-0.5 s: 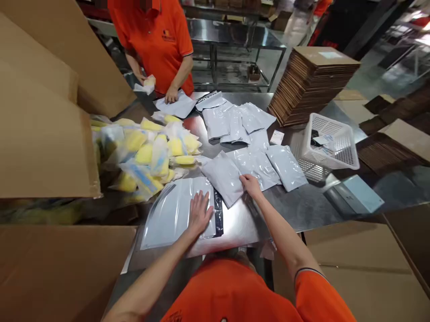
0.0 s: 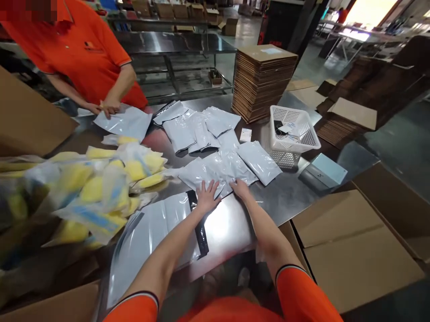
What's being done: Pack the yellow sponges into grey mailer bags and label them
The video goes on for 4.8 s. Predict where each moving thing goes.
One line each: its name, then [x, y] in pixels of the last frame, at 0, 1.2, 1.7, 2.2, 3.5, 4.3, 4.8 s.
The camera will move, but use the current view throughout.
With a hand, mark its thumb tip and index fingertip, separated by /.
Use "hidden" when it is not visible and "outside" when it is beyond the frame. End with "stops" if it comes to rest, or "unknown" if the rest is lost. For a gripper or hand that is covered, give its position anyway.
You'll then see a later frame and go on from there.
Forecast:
grey mailer bag: [200, 175] hidden [230, 168] stops
wrapped yellow sponge: hidden hidden hidden [94, 215] [209, 229] [213, 242] hidden
grey mailer bag: [156, 241] [156, 241] [156, 241] [156, 241] [162, 240] [170, 239] [196, 216]

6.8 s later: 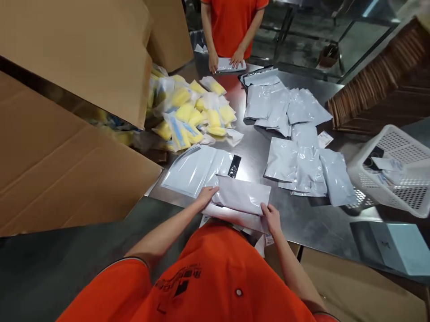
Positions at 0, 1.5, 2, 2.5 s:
right hand: [262, 204]/[262, 211] [227, 179]/[228, 182] [226, 176]/[227, 178] [229, 173]/[229, 177]

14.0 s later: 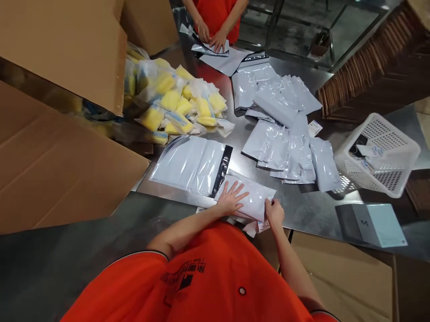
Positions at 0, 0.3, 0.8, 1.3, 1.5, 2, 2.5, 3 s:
left hand: [244, 206]/[249, 193] [244, 204]/[250, 191] [241, 186]/[241, 186] [235, 175]/[237, 181] [238, 180]/[238, 184] [236, 181]/[237, 185] [249, 207]/[257, 194] [251, 201]/[256, 187]
right hand: [268, 198]/[269, 201] [256, 190]/[256, 186] [237, 172]/[237, 174] [235, 183]/[239, 178] [240, 180]/[239, 181] [240, 174]/[242, 180] [267, 167]/[265, 172] [285, 196]/[287, 195]

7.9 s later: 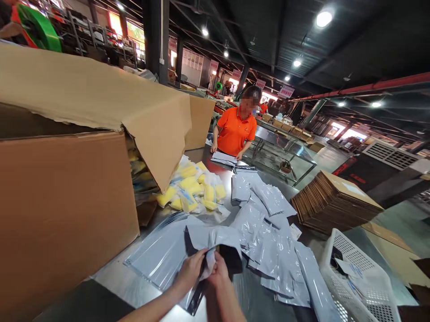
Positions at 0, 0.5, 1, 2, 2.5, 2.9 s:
grey mailer bag: [214, 246] [223, 258] [217, 271] [222, 236] [209, 273] [201, 273]
left hand: [202, 257]/[210, 252] [208, 289]/[219, 281] [179, 297]/[196, 278] [203, 214]/[201, 219] [179, 285]/[164, 301] [171, 276]/[162, 289]

